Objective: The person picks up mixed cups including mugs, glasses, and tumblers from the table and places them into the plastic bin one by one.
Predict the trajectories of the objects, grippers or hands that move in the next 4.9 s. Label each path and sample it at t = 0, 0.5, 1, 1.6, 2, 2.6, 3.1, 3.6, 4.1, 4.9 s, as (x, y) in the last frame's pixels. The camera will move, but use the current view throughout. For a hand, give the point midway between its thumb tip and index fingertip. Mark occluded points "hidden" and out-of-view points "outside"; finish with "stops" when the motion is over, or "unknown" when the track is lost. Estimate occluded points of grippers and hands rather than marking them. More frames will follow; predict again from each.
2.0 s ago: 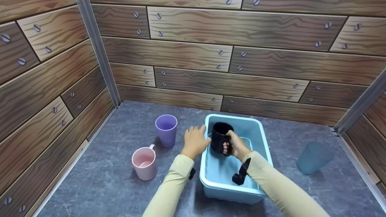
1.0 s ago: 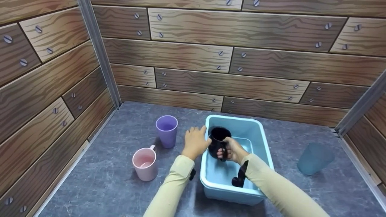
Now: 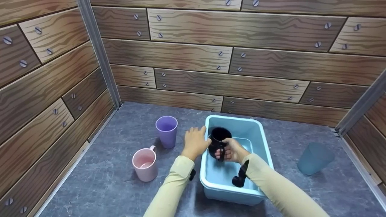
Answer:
right hand: (225, 147) (225, 149) (225, 150) (225, 151) (227, 150) (228, 149) (235, 144) (247, 134) (272, 131) (271, 140)

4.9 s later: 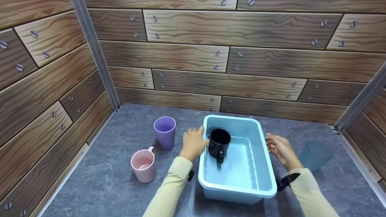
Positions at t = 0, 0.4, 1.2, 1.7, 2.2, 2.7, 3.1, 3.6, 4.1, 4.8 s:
left hand: (211, 135) (211, 135) (211, 135) (211, 135) (211, 135) (211, 135) (211, 135) (210, 133) (210, 130) (196, 133)
right hand: (269, 139) (265, 140) (265, 146) (266, 144) (266, 146) (267, 149) stops

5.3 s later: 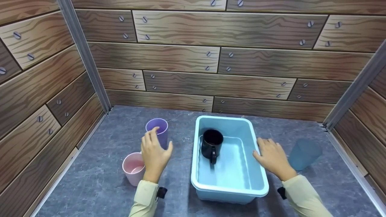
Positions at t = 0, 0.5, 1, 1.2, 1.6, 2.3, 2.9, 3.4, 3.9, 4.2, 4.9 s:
pink mug: (135, 169) (135, 169) (135, 169) (135, 169) (135, 169) (137, 167) (138, 165) (139, 164) stops
left hand: (171, 137) (160, 143) (154, 147) (152, 149) (150, 154) (150, 157) (150, 157) (153, 156) (146, 157) (147, 157) (146, 160)

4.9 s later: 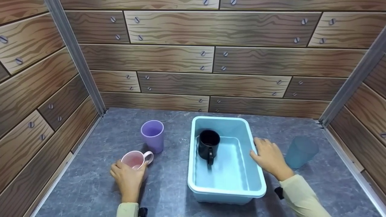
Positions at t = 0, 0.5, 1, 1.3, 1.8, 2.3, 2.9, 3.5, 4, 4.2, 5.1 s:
pink mug: (134, 166) (135, 164) (135, 161) (134, 160) (134, 160) (134, 158) stops
left hand: (142, 163) (143, 160) (143, 156) (141, 157) (141, 158) (140, 156) (139, 161) (154, 164) (159, 161) (158, 162) (149, 166)

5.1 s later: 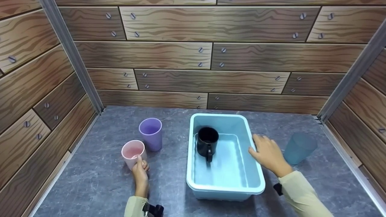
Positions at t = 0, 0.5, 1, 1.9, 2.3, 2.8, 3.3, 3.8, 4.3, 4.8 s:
left hand: (148, 164) (151, 165) (153, 163) (150, 166) (149, 165) (147, 165) (150, 164) (152, 161) (144, 157) (143, 159)

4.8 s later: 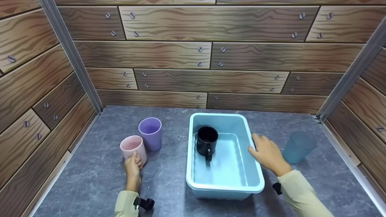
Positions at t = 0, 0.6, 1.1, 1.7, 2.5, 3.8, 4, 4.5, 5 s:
pink mug: (133, 151) (134, 148) (131, 141) (133, 130) (154, 119) (190, 106) (198, 106) (213, 107) (221, 108)
left hand: (142, 159) (143, 158) (138, 154) (140, 146) (159, 136) (196, 121) (204, 121) (218, 121) (226, 120)

